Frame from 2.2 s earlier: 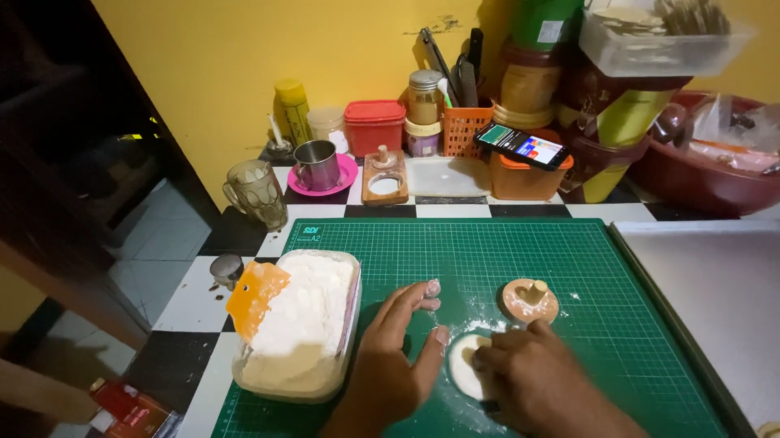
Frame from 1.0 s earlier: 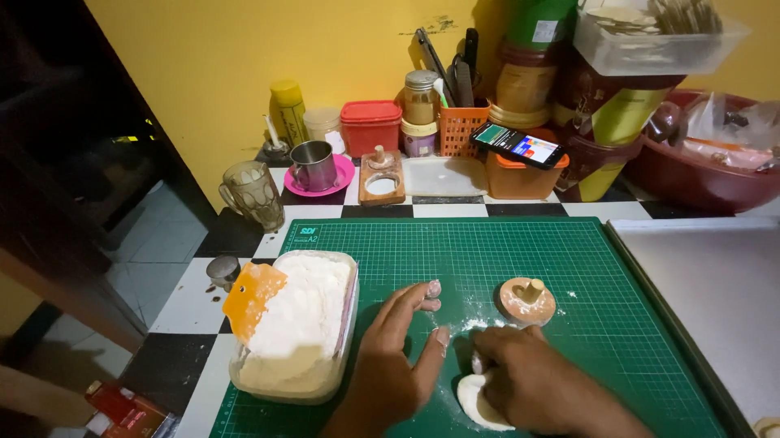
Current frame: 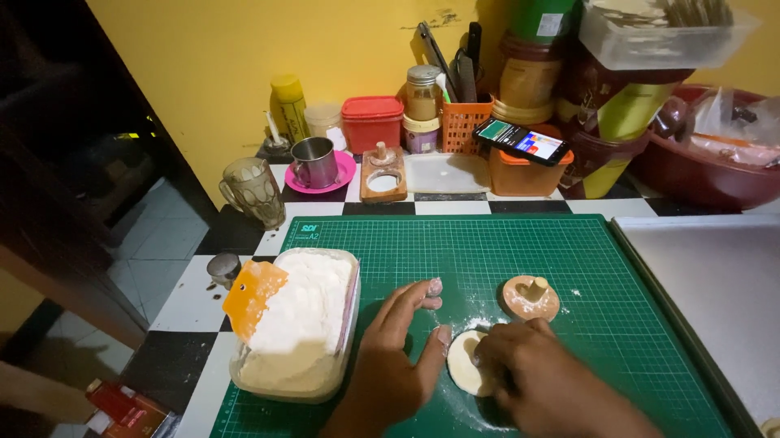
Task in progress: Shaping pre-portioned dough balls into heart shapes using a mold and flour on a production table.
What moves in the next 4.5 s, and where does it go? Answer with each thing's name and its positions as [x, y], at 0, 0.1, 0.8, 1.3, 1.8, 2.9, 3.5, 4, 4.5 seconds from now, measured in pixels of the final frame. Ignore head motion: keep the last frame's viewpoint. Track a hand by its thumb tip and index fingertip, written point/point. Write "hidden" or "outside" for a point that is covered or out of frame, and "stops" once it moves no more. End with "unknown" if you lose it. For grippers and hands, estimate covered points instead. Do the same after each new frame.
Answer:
right hand: [501, 388]/[485, 379] [491, 386]/[476, 367] [491, 392]/[480, 365] [491, 402]/[464, 365] [481, 391]/[481, 392] [461, 418]/[452, 333] [484, 408]/[470, 315] [462, 393]/[458, 313] [511, 340]/[511, 319]

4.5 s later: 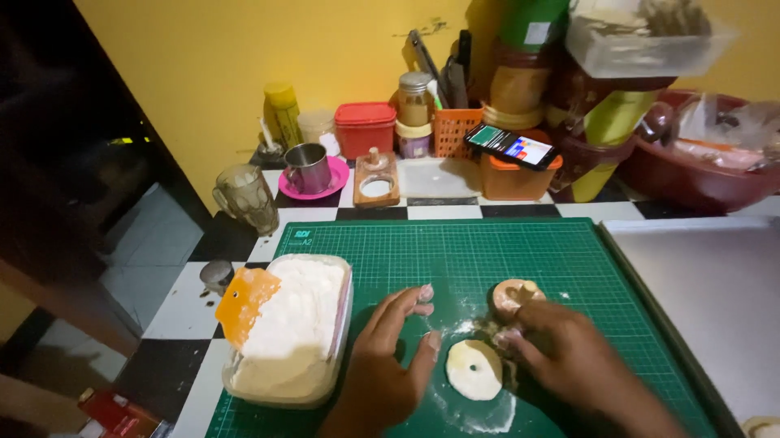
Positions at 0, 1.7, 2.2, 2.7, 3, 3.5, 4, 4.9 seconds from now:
round white dough piece: [474, 370] [474, 370] [474, 370] [474, 370] [481, 369] [483, 393] [502, 412] [475, 404]
round pale yellow paper liner: hidden hidden outside [505, 158] [417, 317] [413, 343] [482, 419] [473, 399]
left hand: [433, 335]/[428, 289] outside outside [495, 185]/[481, 144] [409, 339]/[393, 312] [403, 367]/[385, 342] [478, 425]/[469, 383] [479, 399]/[461, 383]

